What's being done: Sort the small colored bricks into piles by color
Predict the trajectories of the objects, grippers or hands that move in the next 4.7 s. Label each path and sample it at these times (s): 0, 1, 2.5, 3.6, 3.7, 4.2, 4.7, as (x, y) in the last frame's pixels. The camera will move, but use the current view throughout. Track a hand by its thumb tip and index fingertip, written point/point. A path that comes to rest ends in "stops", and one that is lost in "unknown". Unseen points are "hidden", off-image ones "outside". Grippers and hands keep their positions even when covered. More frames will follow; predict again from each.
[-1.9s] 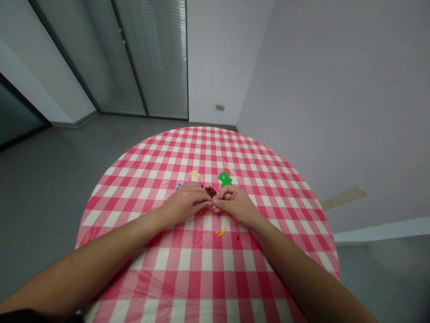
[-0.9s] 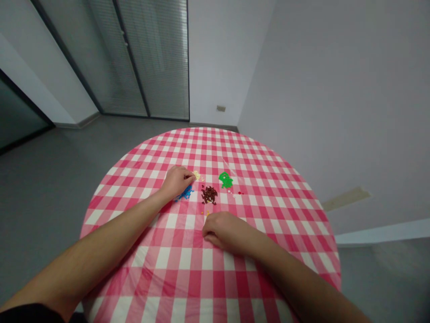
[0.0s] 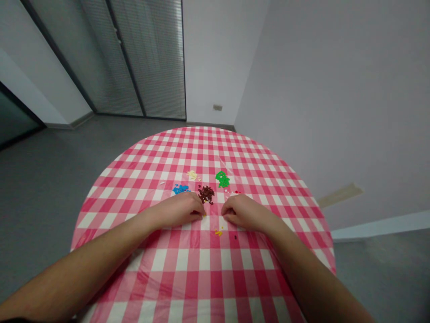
left hand: (202, 216)/(205, 222) (197, 213)/(201, 219) (223, 237)/(225, 227) (216, 233)/(215, 235) (215, 233)/(214, 236) (218, 237)/(218, 239) (208, 213)/(206, 219)
right hand: (229, 215)/(224, 222) (210, 208)/(207, 211) (241, 233)/(241, 234) (226, 193)/(224, 194) (225, 193)/(223, 195) (225, 200)/(226, 205) (237, 188)/(232, 191)

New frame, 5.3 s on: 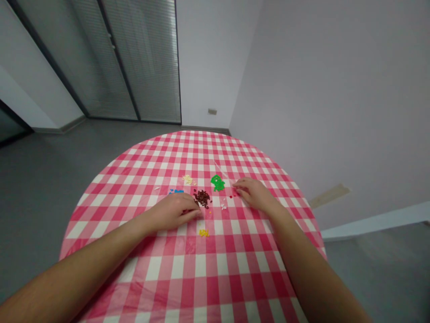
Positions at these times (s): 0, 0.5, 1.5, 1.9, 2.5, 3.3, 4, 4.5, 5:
pile of green bricks: (218, 183) (218, 183) (218, 183) (218, 183) (218, 183) (218, 183) (215, 183) (232, 185) (272, 186)
tiny red bricks: (231, 196) (236, 199) (268, 175) stops
left hand: (201, 212)/(199, 218) (197, 204)/(196, 209) (195, 200)/(196, 206) (196, 200)/(196, 206) (195, 201)/(196, 206) (194, 200)/(195, 206) (193, 198)/(194, 205) (194, 199)/(194, 206) (195, 202)/(195, 208)
right hand: (236, 190)/(229, 189) (243, 197)/(237, 203) (240, 187)/(236, 188) (221, 205)/(220, 207) (258, 187)/(256, 190) (277, 174)/(278, 176) (208, 183)/(207, 179) (226, 182)/(225, 186) (266, 183)/(265, 185)

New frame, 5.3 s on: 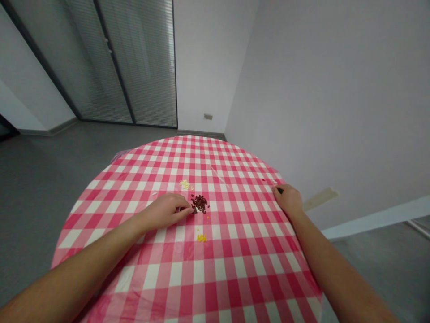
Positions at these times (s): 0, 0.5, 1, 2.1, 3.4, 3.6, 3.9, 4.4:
left hand: (193, 210)/(193, 215) (192, 207)/(190, 213) (181, 184)/(174, 197) (183, 186)/(174, 200) (185, 191)/(178, 202) (185, 192)/(178, 203) (185, 191)/(179, 202) (183, 189)/(177, 201)
right hand: (273, 187)/(273, 189) (269, 188)/(272, 190) (220, 199)/(219, 189) (188, 214)/(186, 207) (203, 203)/(199, 202) (210, 202)/(205, 202) (229, 193)/(225, 194) (247, 178)/(245, 182)

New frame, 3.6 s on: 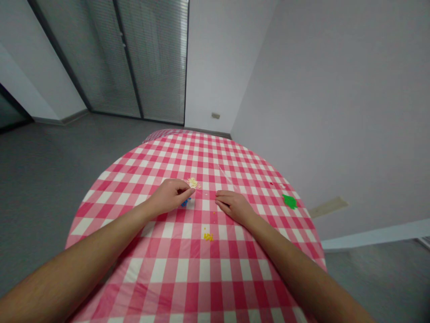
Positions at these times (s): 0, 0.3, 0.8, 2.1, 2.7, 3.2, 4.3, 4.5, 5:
left hand: (194, 189)/(186, 200) (194, 189)/(188, 199) (193, 186)/(186, 198) (183, 176)/(177, 187) stops
right hand: (217, 202)/(212, 201) (237, 194)/(232, 195) (255, 181)/(253, 184) (204, 186)/(203, 189) (247, 195)/(243, 197) (265, 198)/(261, 200) (199, 236)/(196, 235) (207, 227)/(206, 229) (245, 200)/(244, 204)

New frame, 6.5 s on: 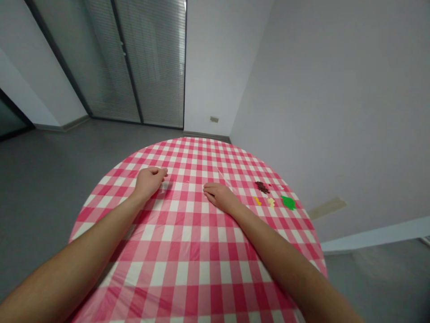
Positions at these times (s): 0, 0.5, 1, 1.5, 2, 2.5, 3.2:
left hand: (166, 169)/(166, 177) (170, 171)/(169, 179) (170, 171)/(169, 180) (173, 173)/(170, 184) (163, 170)/(163, 170) (189, 255)/(196, 225) (191, 255)/(195, 225)
right hand: (205, 192)/(201, 194) (237, 182)/(236, 186) (245, 174)/(244, 180) (252, 198)/(249, 201) (256, 207)/(250, 200) (246, 247)/(241, 225) (244, 246)/(241, 225)

